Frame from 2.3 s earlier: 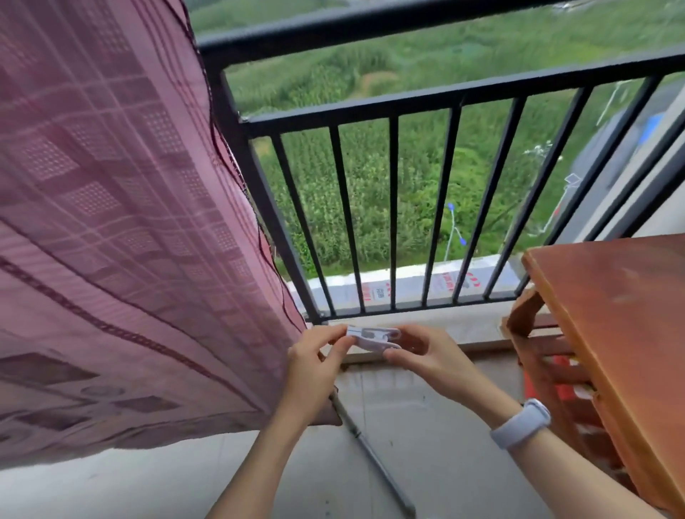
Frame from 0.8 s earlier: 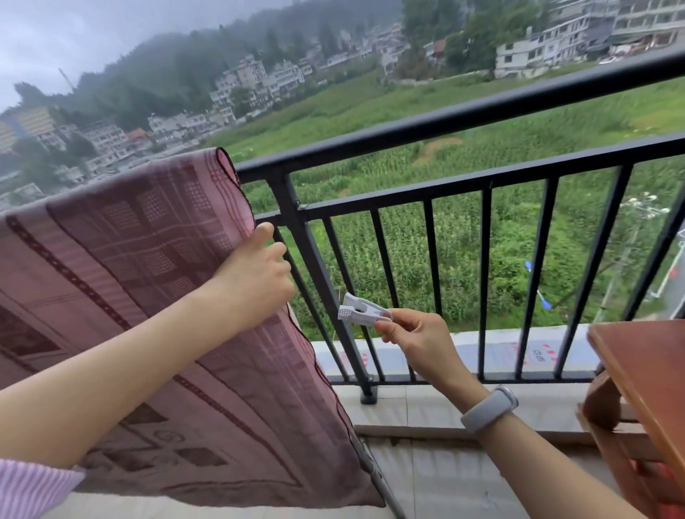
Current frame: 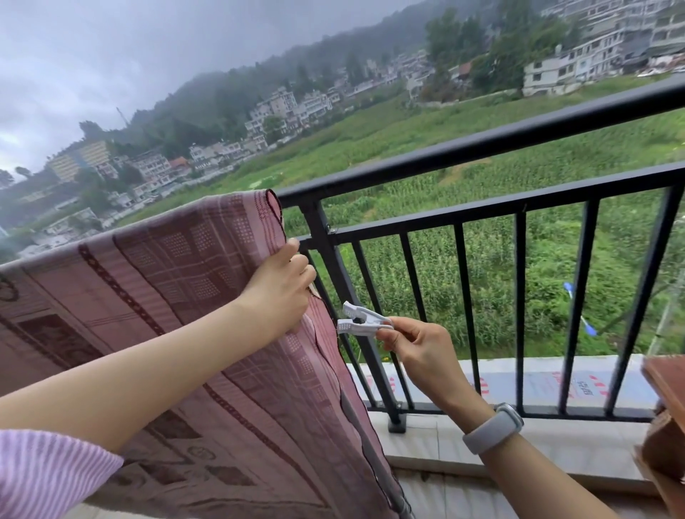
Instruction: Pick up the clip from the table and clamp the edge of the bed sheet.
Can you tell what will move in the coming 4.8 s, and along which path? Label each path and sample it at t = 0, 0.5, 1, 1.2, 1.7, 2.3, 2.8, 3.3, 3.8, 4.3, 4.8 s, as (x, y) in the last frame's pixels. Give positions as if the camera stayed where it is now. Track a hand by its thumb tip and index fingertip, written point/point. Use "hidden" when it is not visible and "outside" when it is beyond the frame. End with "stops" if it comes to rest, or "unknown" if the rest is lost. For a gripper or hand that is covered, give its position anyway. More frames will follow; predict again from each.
white plastic clip: (363, 321) (353, 312) (334, 306) (325, 306) (322, 299) (325, 287) stops
white plastic clip: hidden hidden hidden hidden hidden hidden outside outside outside (487, 482) (446, 455)
pink patterned bed sheet: (171, 364) (176, 362) (173, 361) (168, 362) (172, 360) (398, 491) (398, 491) (398, 491) (398, 491) (268, 396) (239, 393)
left hand: (301, 317)/(301, 285) (307, 283)/(307, 292) (317, 280)/(312, 282) (312, 279)/(306, 281) (309, 283)/(298, 284) (349, 383)/(357, 361) outside outside outside (377, 464)/(382, 460) (367, 420)/(371, 418)
right hand: (377, 327)/(366, 322) (368, 318)/(357, 312) (351, 310)/(346, 310) (340, 307)/(339, 312) (326, 303)/(332, 297) (412, 359)/(416, 329) outside unknown

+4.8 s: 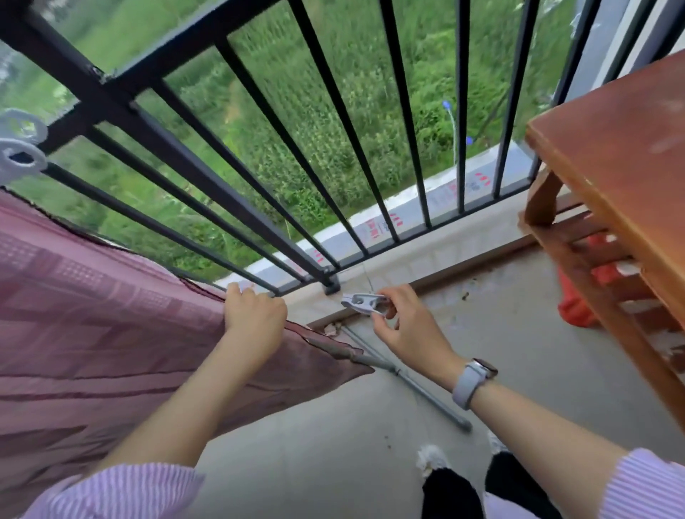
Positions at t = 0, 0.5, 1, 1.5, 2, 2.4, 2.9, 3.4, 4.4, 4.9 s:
white plastic clip: (365, 304) (374, 302) (368, 308) (377, 297) (371, 298) (346, 301) (324, 308) (327, 307) hidden hidden
pink patterned bed sheet: (112, 353) (115, 363) (108, 368) (107, 375) (111, 377) (108, 375) (106, 369) (101, 368) hidden hidden
left hand: (268, 312)/(274, 306) (275, 322)/(283, 315) (284, 315)/(281, 311) (284, 321)/(282, 323) (298, 313)/(305, 295) (289, 330)/(297, 326) (295, 326)/(298, 321) (292, 326)/(295, 321) outside outside
right hand: (375, 311)/(375, 293) (381, 311)/(382, 294) (377, 320)/(376, 303) (380, 310)/(380, 295) (374, 312)/(373, 297) (354, 304)/(351, 300) (328, 310)/(326, 308) (325, 320)/(319, 303) outside outside

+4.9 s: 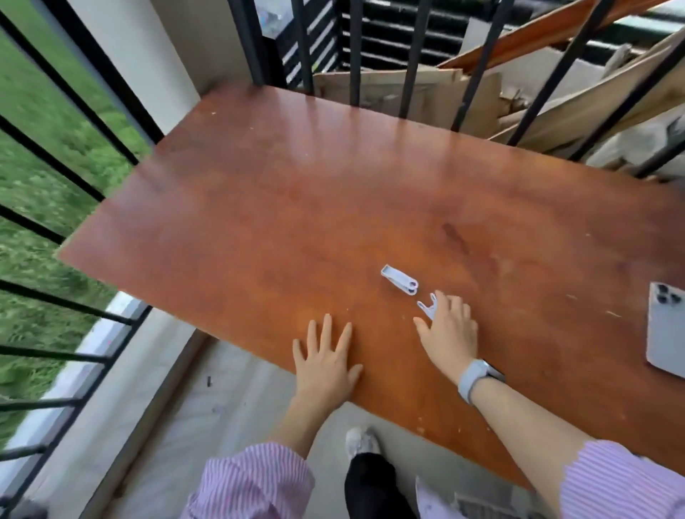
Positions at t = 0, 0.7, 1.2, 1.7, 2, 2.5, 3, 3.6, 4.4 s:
white plastic clip: (430, 307) (36, 507) hidden hidden hidden hidden hidden hidden hidden
left hand: (359, 359)/(347, 318) outside unknown
right hand: (420, 313)/(437, 289) outside unknown

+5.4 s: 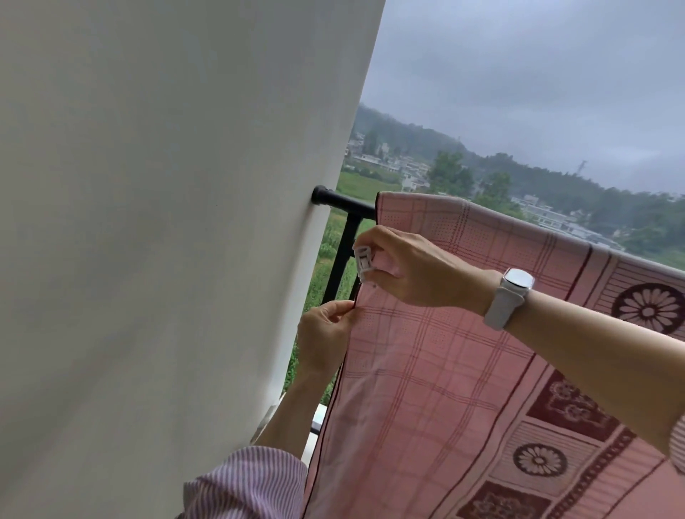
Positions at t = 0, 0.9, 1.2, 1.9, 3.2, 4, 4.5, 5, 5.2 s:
white plastic clip: (364, 263) (356, 276) (362, 288) (354, 287) stops
pink patterned bed sheet: (503, 369) (493, 369) (488, 365) (493, 372) outside stops
left hand: (360, 306)/(355, 300) (360, 309)/(356, 305) (360, 308)/(355, 303) (359, 308)/(356, 305) outside unknown
right hand: (360, 267)/(355, 243) (346, 258)/(339, 256) (341, 269)/(337, 272) (348, 290)/(332, 250) unknown

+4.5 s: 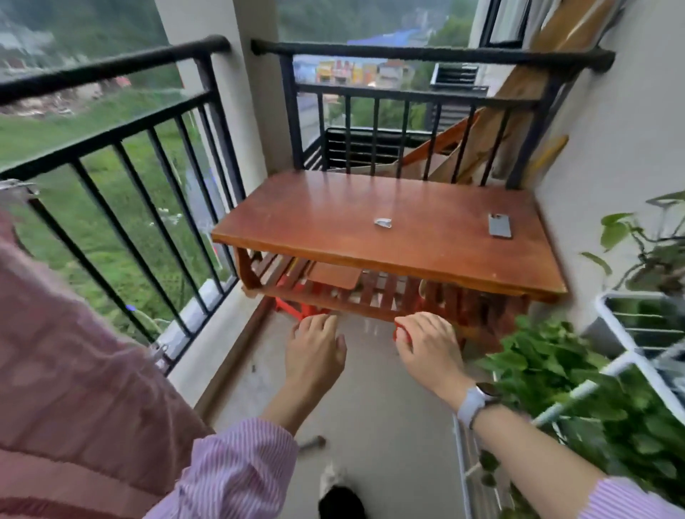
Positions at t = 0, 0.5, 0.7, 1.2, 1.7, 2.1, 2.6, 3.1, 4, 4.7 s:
white plastic clip: (383, 223) (383, 223) (383, 223) (371, 221) (278, 221) outside hidden hidden hidden hidden
left hand: (339, 335)/(337, 319) (339, 239)/(338, 234) (343, 238)/(335, 230) (357, 238)/(344, 230) (255, 246)/(239, 239) outside unknown
right hand: (403, 334)/(398, 329) (383, 226)/(381, 221) (384, 215)/(383, 211) (371, 218)/(372, 220) (276, 222)/(270, 218) (120, 516)/outside unknown

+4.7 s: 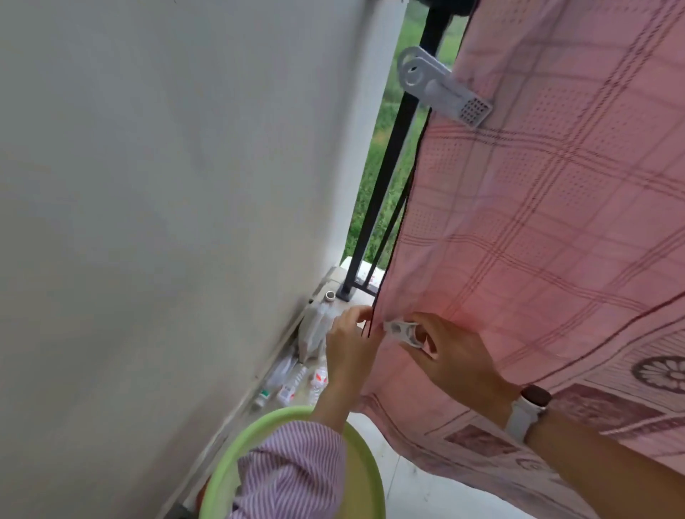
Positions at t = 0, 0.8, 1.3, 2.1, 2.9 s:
white plastic clip: (405, 332) (402, 324) (363, 312) (352, 272) (346, 287)
pink patterned bed sheet: (546, 257) (556, 262) (564, 260) (544, 269) (533, 269)
left hand: (380, 320)/(376, 313) (383, 300)/(386, 299) (366, 303)/(369, 301) (361, 300)/(363, 306) (361, 305)/(361, 306)
right hand: (403, 351)/(407, 322) (401, 325)/(407, 304) (363, 319)/(370, 296) (341, 281)/(346, 259) (326, 290)/(335, 273)

